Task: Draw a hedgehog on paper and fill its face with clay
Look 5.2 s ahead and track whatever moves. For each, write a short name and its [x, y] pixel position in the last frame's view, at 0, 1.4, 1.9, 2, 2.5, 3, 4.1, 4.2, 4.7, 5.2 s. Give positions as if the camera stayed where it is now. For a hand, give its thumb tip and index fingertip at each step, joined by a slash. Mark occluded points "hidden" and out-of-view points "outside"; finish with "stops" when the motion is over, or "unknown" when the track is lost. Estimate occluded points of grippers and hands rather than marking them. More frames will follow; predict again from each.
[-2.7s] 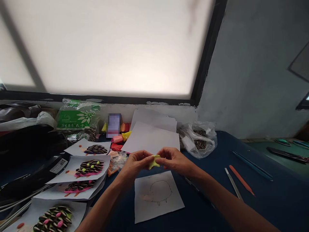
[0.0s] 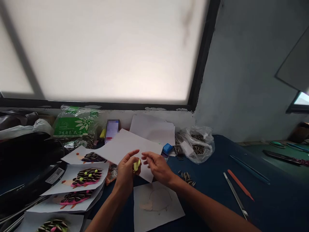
yellow clay lump: [137, 166] [143, 162] [143, 163] [143, 163] [144, 163] [141, 169] [141, 174] [138, 171] [136, 169] [136, 169]
blank white paper sheet: [128, 150] [121, 150] [162, 129] [169, 125] [174, 134] stops
light green clay packet: hidden [154, 145] [154, 145] [154, 145] [154, 145] [154, 145] [148, 154] stops
left hand: [140, 157]/[139, 149] [144, 161]/[143, 157] [144, 163]/[144, 156] [144, 163]/[143, 156] [144, 162]/[143, 155] [144, 155]/[144, 161] [144, 164]/[146, 162] [142, 160]/[143, 159] [138, 154]/[139, 156] [139, 154]/[138, 156]
right hand: [147, 155]/[140, 153] [145, 152]/[145, 149] unknown

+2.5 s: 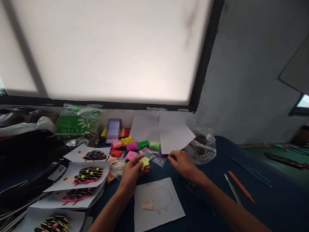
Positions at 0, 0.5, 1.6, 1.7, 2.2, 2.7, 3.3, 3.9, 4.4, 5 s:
yellow clay lump: [144, 162] [142, 169] [141, 173] [139, 171] [137, 169] [137, 169] [137, 168] [135, 168] [149, 165] [140, 172]
light green clay packet: [154, 146] [154, 146] [149, 154] [148, 154] [148, 154] [151, 155] [154, 157] stops
pink clay in clear bag: [131, 155] [131, 155] [131, 155] [131, 155] [131, 155] [131, 155] [134, 153] [136, 152] [155, 163] [152, 166]
left hand: [144, 162]/[144, 155] [145, 155]/[145, 161] [145, 164]/[146, 162] [142, 160]/[144, 159] [139, 154]/[140, 156] [140, 154]/[139, 156] [136, 155]/[135, 157] [136, 153]/[135, 157] [151, 160]/[151, 158] [151, 157]/[147, 160]
right hand: [169, 157]/[167, 160] [150, 159]/[149, 160] [152, 157]/[151, 152] [152, 157]/[151, 154] [149, 158]/[147, 153] [136, 156]/[138, 154] unknown

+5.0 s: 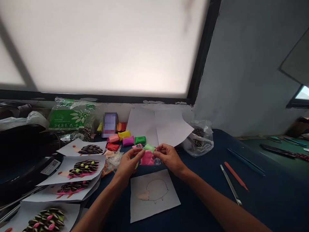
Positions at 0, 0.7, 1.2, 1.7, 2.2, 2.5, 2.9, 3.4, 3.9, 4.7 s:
yellow clay lump: [137, 165] [136, 166] [135, 168] [141, 167] [147, 166] [150, 161] [151, 160] [140, 151] [139, 158] [137, 155]
pink clay in clear bag: [148, 159] [146, 158] [145, 160] [138, 157] [134, 157] stops
black pen: hidden hidden hidden hidden hidden hidden hidden [195, 188] [183, 173] [170, 186]
left hand: [147, 150]/[144, 153] [148, 151]/[144, 155] [149, 151]/[145, 155] [140, 148]/[136, 148] [150, 146]/[154, 154] [158, 161]/[156, 163] [157, 165]/[155, 162] [142, 154]/[144, 151] [139, 159]/[145, 151] [136, 149]/[138, 146]
right hand: [153, 151]/[155, 152] [155, 148]/[157, 157] [151, 157]/[153, 158] [157, 155]/[155, 159] [147, 168]/[148, 173] [152, 163]/[153, 166] [156, 158]/[154, 159] [178, 169]/[183, 171] [174, 158]/[174, 162] [156, 168]/[156, 173]

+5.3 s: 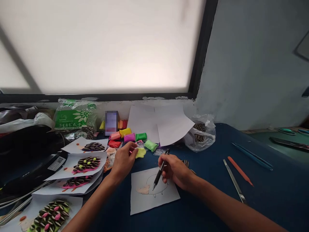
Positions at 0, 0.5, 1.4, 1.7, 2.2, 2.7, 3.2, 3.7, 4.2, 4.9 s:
black pen: [161, 170] [160, 161] [168, 170] [167, 172] [166, 174] [166, 175] [166, 173] [166, 173] stops
left hand: [136, 148]/[138, 148] [135, 148]/[139, 148] [144, 169]/[145, 172] [146, 168]/[146, 171] [146, 166]/[147, 171] stops
right hand: [159, 156]/[161, 163] [157, 154]/[157, 160] [153, 173]/[157, 179] [154, 173]/[158, 180] [153, 175]/[156, 182] [153, 176]/[156, 182] [154, 174]/[157, 180] [153, 173]/[157, 180] [154, 174]/[157, 181] [154, 171]/[157, 178]

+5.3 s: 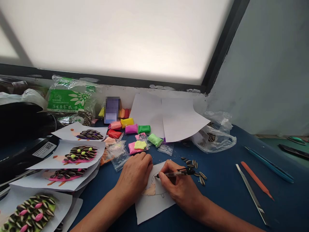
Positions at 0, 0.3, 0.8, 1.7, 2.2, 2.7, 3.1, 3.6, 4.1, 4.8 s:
black pen: [175, 173] [175, 173] [175, 174] [176, 175] [176, 174] [178, 169] [181, 161] [177, 170] stops
right hand: [160, 173]/[163, 180] [160, 173]/[164, 180] [160, 174]/[164, 181] [161, 176]/[165, 183] [161, 174]/[166, 181] [163, 171]/[169, 178] [167, 161]/[171, 168] [161, 170]/[166, 177] [160, 171]/[164, 178] [161, 173]/[166, 180]

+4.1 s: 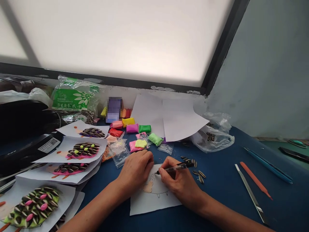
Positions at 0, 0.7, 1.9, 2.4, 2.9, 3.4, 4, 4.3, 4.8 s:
black pen: [175, 168] [175, 169] [178, 167] [178, 168] [179, 167] stops
right hand: [160, 168]/[163, 175] [160, 170]/[165, 176] [164, 166]/[168, 173] [164, 168]/[168, 174] [165, 167]/[169, 173] [165, 167]/[170, 173] stops

